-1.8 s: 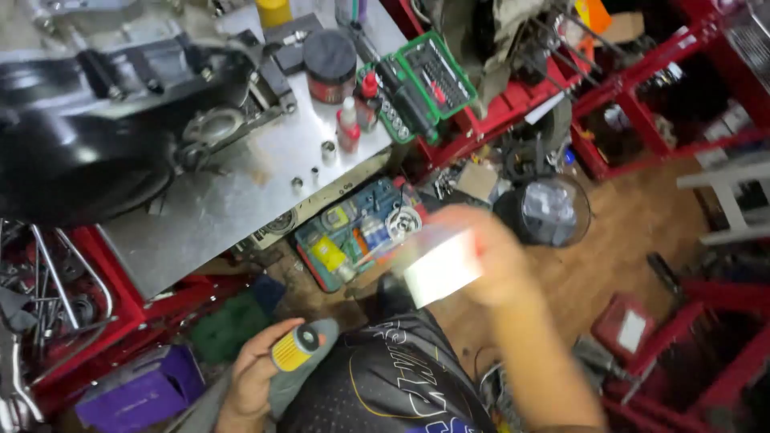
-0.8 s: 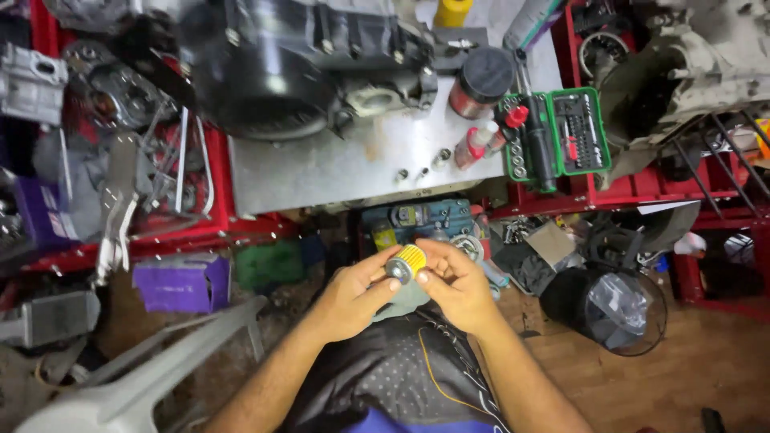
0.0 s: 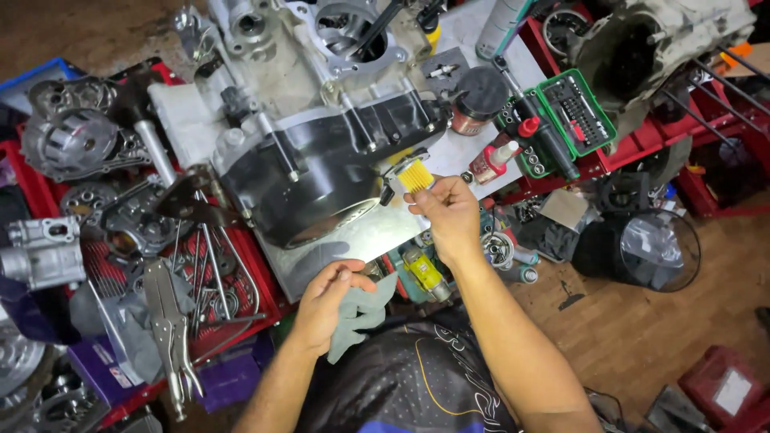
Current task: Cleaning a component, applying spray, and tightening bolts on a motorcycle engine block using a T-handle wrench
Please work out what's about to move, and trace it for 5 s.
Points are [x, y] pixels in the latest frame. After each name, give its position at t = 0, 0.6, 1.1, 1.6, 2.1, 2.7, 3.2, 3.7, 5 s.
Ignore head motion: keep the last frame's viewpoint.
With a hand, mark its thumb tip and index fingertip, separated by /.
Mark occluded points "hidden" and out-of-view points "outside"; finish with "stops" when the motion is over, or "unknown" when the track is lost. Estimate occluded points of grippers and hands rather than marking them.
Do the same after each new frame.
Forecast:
grey rag: [359, 313] [351, 299] [386, 281] [370, 298] [343, 302] [333, 243] [326, 231] stops
round metal filter cover: hidden hidden hidden hidden hidden hidden hidden [189, 276] [295, 261]
left hand: [347, 270]/[361, 265] [339, 265]/[351, 254] [345, 274]/[343, 249] [360, 273]/[366, 285] [322, 295]/[330, 291] [219, 293]/[222, 289] [197, 286]/[203, 282] [193, 282]/[199, 277] [258, 290]/[258, 296]
right hand: [418, 190]/[432, 195] [405, 225]/[408, 223] [397, 252]/[391, 260] [368, 289]/[348, 257] [348, 287]/[342, 282] [361, 265]/[366, 235] [342, 280]/[341, 250] [287, 280]/[279, 255] [317, 250]/[314, 245]

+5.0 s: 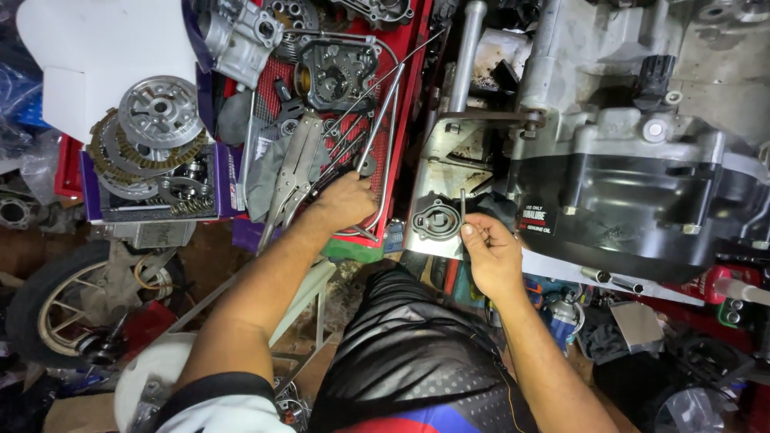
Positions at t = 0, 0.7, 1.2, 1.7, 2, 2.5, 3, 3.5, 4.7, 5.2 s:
round metal filter cover: [437, 220] [437, 226] [444, 232] [450, 229] [451, 238] [455, 241] [454, 263] [449, 333] [418, 285] [433, 310]
long steel bolt: [463, 207] [468, 231] [475, 235] [481, 231] [484, 232] [489, 237] [489, 259] [484, 332] [435, 287] [457, 315]
left hand: [371, 209]/[368, 214] [374, 201]/[363, 212] [350, 206]/[355, 198] [323, 200]/[318, 195] [317, 205]/[321, 211] [314, 212]/[314, 216] [326, 212]/[327, 210] [313, 315]/[306, 312] [320, 251]/[324, 254] [339, 263]/[345, 268]
right hand: [466, 227]/[465, 220] [468, 233]/[467, 221] [474, 237]/[475, 227] [480, 237]/[479, 227] [481, 242]/[480, 233] [486, 246]/[487, 238] [482, 270]/[484, 263] [474, 342]/[475, 341] [432, 289]/[433, 284] [453, 317]/[453, 312]

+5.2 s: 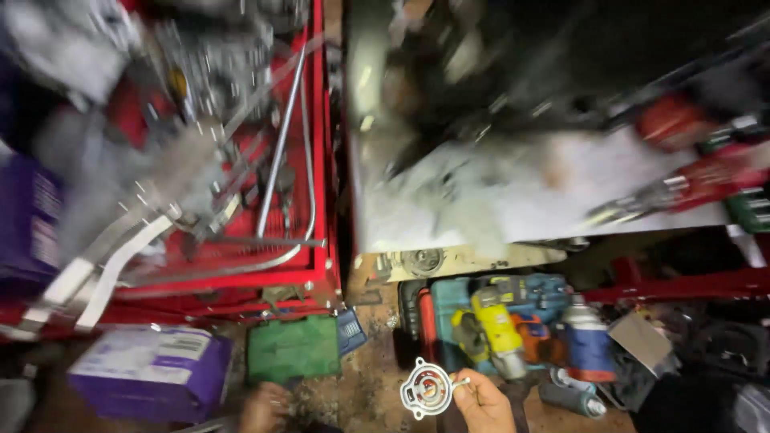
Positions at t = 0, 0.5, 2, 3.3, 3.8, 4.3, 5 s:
round metal filter cover: [427, 388] outside [507, 364] outside outside outside outside
long steel bolt: [462, 382] [554, 421] hidden hidden hidden hidden hidden
left hand: [277, 379]/[288, 385] outside [498, 401]/[483, 329] outside outside outside outside
right hand: [458, 386]/[455, 380] outside [640, 418]/[642, 403] outside unknown

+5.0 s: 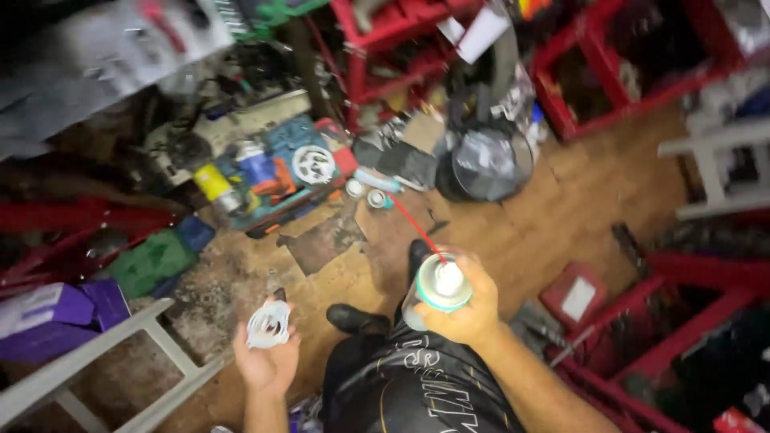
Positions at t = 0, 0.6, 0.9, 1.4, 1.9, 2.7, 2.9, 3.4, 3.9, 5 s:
round metal filter cover: [268, 324] [469, 192] [469, 174] [466, 155] [476, 158] stops
white and teal spray can with red straw: [434, 291] [555, 224] [513, 205] [553, 152] [544, 168] [504, 201] stops
clear plastic bag: [484, 158] [484, 158] [484, 158] [541, 128] [536, 146] [530, 169] stops
left hand: [244, 323]/[273, 299] [458, 178]/[473, 185] [463, 160]/[474, 169] [461, 145]/[470, 146] [472, 143]/[482, 152] [486, 152]/[486, 151] [486, 150]/[485, 150] [483, 148]/[484, 152] [479, 153]/[481, 153] [480, 145]/[483, 154]
right hand: [418, 309]/[459, 257] [552, 214]/[582, 194] [517, 182]/[523, 173] [558, 137]/[564, 120] [541, 165]/[579, 148] [497, 197]/[507, 182] stops

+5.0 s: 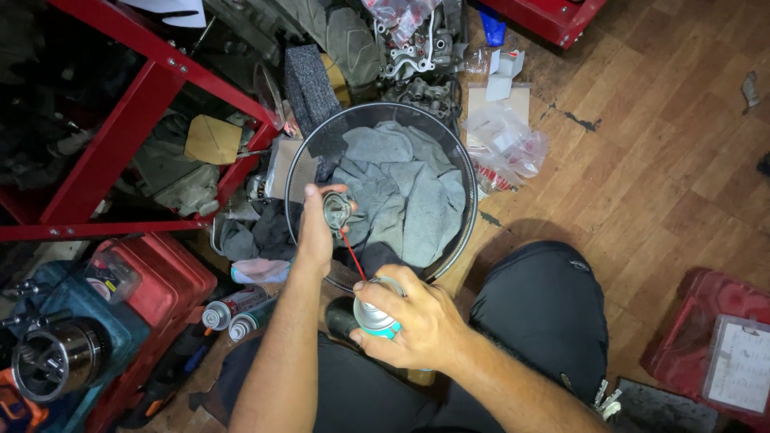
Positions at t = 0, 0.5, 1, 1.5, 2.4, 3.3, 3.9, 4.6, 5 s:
white and teal spray can with red straw: [381, 315] [387, 308] [390, 307] [388, 312] [390, 308] [390, 310] [394, 304] [398, 312] [401, 302]
left hand: [310, 187]/[345, 191] [299, 187]/[340, 191] [294, 187]/[339, 189] [309, 190]/[341, 188] [317, 194]/[341, 185] [320, 198]/[331, 177] [313, 195]/[332, 183] [316, 193]/[339, 184] [316, 192]/[339, 183]
right hand: [354, 331]/[361, 287] [361, 323]/[367, 281] [364, 325]/[369, 280] [361, 332]/[367, 289] [362, 328]/[370, 285] [363, 329]/[370, 288] [368, 321]/[377, 279] [371, 332]/[379, 290] [371, 322]/[383, 281]

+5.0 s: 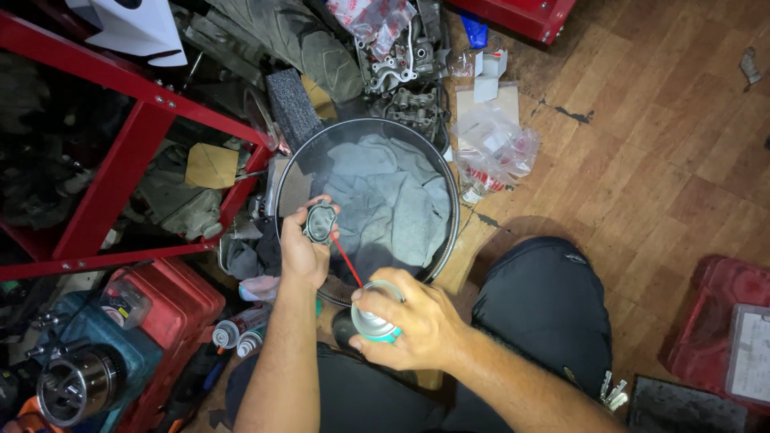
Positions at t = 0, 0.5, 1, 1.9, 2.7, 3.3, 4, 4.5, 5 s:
round metal filter cover: [319, 223] [311, 221] [313, 223] [317, 224] [311, 222] [315, 221] [318, 219] [315, 212] [308, 211]
white and teal spray can with red straw: [379, 316] [378, 318] [372, 332] [380, 320] [380, 319] [379, 331] [387, 317] [417, 299] [487, 226]
left hand: [304, 211]/[326, 200] [293, 210]/[318, 198] [293, 212]/[319, 200] [305, 212]/[323, 201] [292, 211]/[316, 200] [292, 210]/[322, 198] [304, 212]/[321, 202] [331, 227]/[315, 199] [332, 215]/[308, 204]
right hand: [352, 338]/[359, 297] [354, 339]/[357, 295] [349, 356]/[350, 315] [351, 342]/[360, 301] [354, 340]/[359, 300] [354, 355]/[358, 312] [361, 337]/[366, 294] [395, 306]/[419, 247] [467, 222]/[533, 175]

